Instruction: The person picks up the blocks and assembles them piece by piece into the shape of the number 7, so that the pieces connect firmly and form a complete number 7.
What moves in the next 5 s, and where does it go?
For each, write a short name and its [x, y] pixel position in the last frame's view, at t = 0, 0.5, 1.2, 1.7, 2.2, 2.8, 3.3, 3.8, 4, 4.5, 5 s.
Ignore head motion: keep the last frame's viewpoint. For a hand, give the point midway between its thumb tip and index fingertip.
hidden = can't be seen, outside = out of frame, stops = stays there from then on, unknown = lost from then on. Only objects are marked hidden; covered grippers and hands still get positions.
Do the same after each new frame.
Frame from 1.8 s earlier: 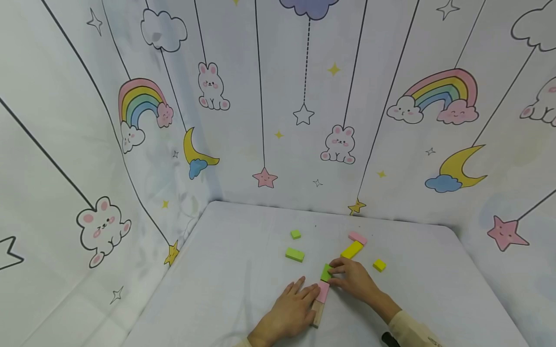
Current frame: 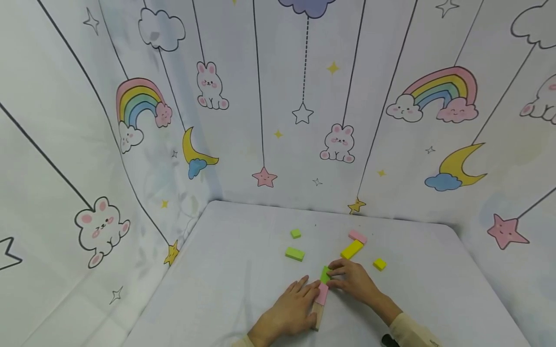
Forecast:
long yellow block: [352, 249] [352, 249] [352, 247] [350, 249] [349, 249] [349, 249] [345, 249] [338, 252] [336, 252] [333, 254] [331, 255]
right hand: [329, 280] [329, 281] [342, 259] [353, 252] [353, 253] [352, 254] [348, 254] [340, 257] [338, 258] [336, 259] [333, 260]

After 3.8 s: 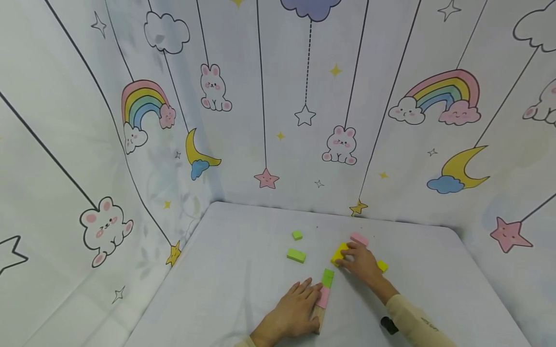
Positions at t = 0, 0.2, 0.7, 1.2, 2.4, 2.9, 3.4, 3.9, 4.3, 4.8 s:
long yellow block: [340, 254] [338, 254] [334, 256] [333, 257] [332, 258] [331, 259] [331, 262] stops
right hand: [342, 259] [340, 260] [337, 261] [335, 262] [334, 263] [333, 266] [333, 268] stops

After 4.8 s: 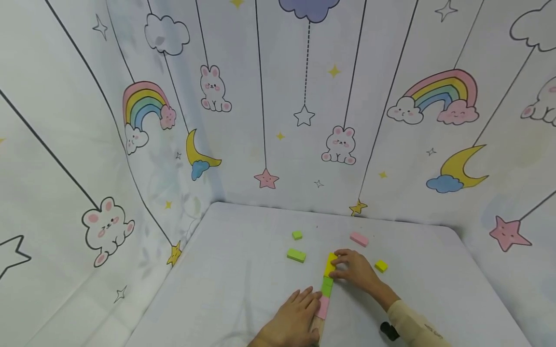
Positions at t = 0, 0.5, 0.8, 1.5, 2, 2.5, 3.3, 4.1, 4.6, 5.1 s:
small yellow block: [381, 266] [381, 266] [381, 265] [381, 264] [381, 265] [378, 264] [368, 259] [355, 254] [349, 251] [345, 250]
right hand: [332, 271] [342, 262] [358, 259] [377, 262] [382, 264] [384, 266] [374, 263] [361, 256] [355, 254] [350, 251]

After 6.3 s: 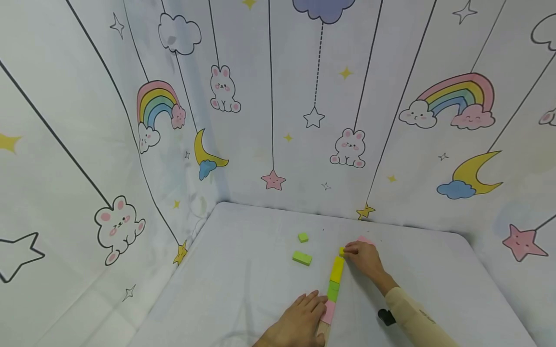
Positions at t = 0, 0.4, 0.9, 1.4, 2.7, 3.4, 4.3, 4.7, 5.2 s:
right hand: [347, 254] [345, 254] [343, 254] [343, 255] [345, 256] [345, 255] [345, 256] [346, 255] [357, 247]

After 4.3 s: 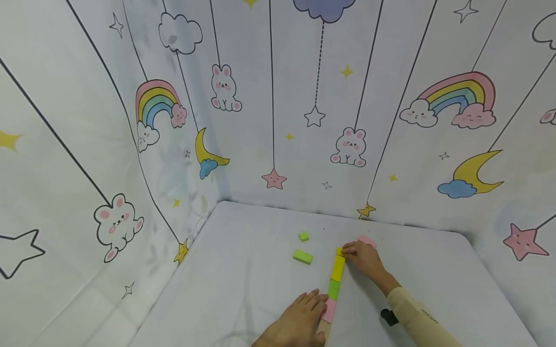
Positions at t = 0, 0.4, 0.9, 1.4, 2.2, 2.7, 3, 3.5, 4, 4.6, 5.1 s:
slim pink block: [367, 240] [367, 240] [366, 241] [365, 241] [366, 241] [360, 241] [357, 239] [350, 238] [346, 238] [340, 237] [338, 237]
right hand: [346, 255] [346, 254] [358, 247] [370, 244] [375, 247] [369, 246] [366, 244] [359, 243] [354, 242] [349, 241] [347, 241]

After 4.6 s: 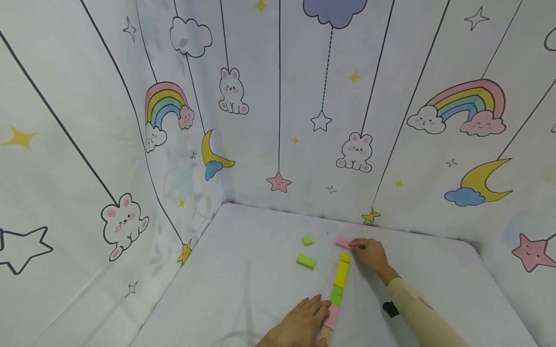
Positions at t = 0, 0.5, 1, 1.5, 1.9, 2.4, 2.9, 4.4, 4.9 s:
slim pink block: [344, 243] [342, 242] [338, 242] [335, 243] [333, 243] [332, 244] stops
right hand: [353, 247] [351, 247] [347, 247] [344, 247] [343, 247] [341, 247] stops

